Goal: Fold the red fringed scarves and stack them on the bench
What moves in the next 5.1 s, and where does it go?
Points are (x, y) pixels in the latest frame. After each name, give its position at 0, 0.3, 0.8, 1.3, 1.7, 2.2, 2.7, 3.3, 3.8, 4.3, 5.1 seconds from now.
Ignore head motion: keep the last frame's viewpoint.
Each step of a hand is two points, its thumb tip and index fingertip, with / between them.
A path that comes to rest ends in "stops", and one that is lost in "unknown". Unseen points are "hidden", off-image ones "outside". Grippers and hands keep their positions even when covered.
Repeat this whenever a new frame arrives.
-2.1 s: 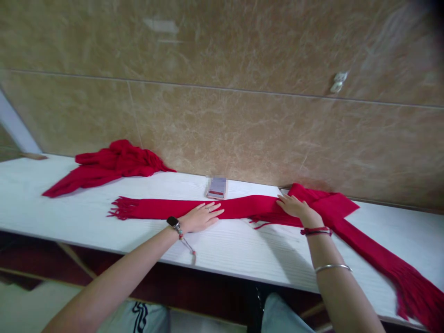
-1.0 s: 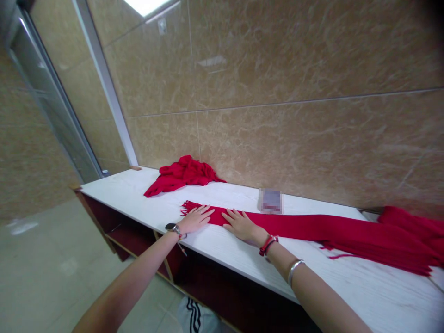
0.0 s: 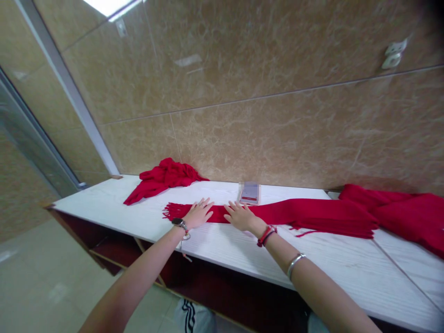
red fringed scarf: (262, 214) (260, 214) (250, 213) (254, 211) (253, 212) (253, 210) (257, 210) (257, 210) (264, 205) (304, 190) (314, 204)
left hand: (211, 212)/(213, 204) (209, 214)/(212, 206) (208, 213)/(212, 206) (208, 213)/(212, 206) (212, 211)/(217, 204) (222, 210)/(227, 205) (232, 207)/(231, 207) (232, 205)/(233, 206) (237, 192)/(239, 191) (315, 160)/(315, 160) (287, 208)/(293, 196)
right hand: (226, 217)/(225, 208) (217, 218)/(217, 209) (255, 219)/(251, 214) (303, 212)/(292, 210) (308, 199)/(308, 192) (242, 222)/(238, 224) (238, 219)/(235, 218) (235, 216)/(235, 216) (242, 205)/(240, 203) (334, 179)/(322, 167) (352, 199)/(338, 188)

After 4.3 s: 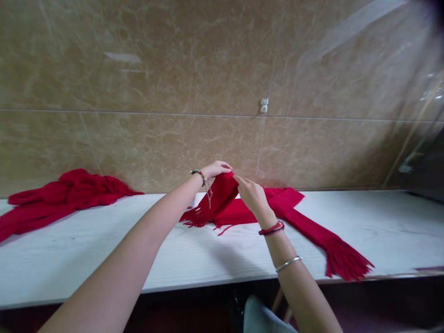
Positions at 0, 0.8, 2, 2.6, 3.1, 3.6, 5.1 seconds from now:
red fringed scarf: (225, 196) (234, 206) (236, 209) stops
left hand: (231, 172)/(232, 172) (216, 214)/(221, 202) (218, 216)/(227, 207) (234, 211)/(237, 204) (233, 211)/(236, 204) (233, 211)/(235, 202) (233, 219)/(235, 205)
right hand: (240, 186)/(234, 178) (254, 199)/(247, 192) (266, 207)/(253, 194) (264, 212)/(252, 197) (254, 202)/(250, 197) (260, 199)/(253, 193) (255, 206)/(251, 207)

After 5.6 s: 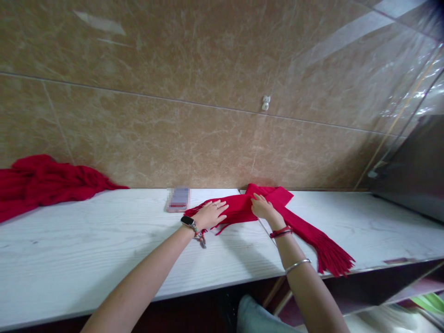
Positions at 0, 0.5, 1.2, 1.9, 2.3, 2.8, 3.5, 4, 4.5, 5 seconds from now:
red fringed scarf: (233, 209) (227, 210) (227, 210) (227, 210) (228, 209) (221, 209) (155, 226) (153, 225) (155, 224) (155, 220)
left hand: (226, 217)/(229, 207) (224, 218)/(225, 207) (223, 219)/(225, 207) (222, 220)/(224, 208) (223, 224)/(224, 208) (213, 220)/(218, 208) (133, 244)/(144, 225) (138, 247)/(144, 221) (136, 244)/(144, 215) (137, 234)/(144, 212)

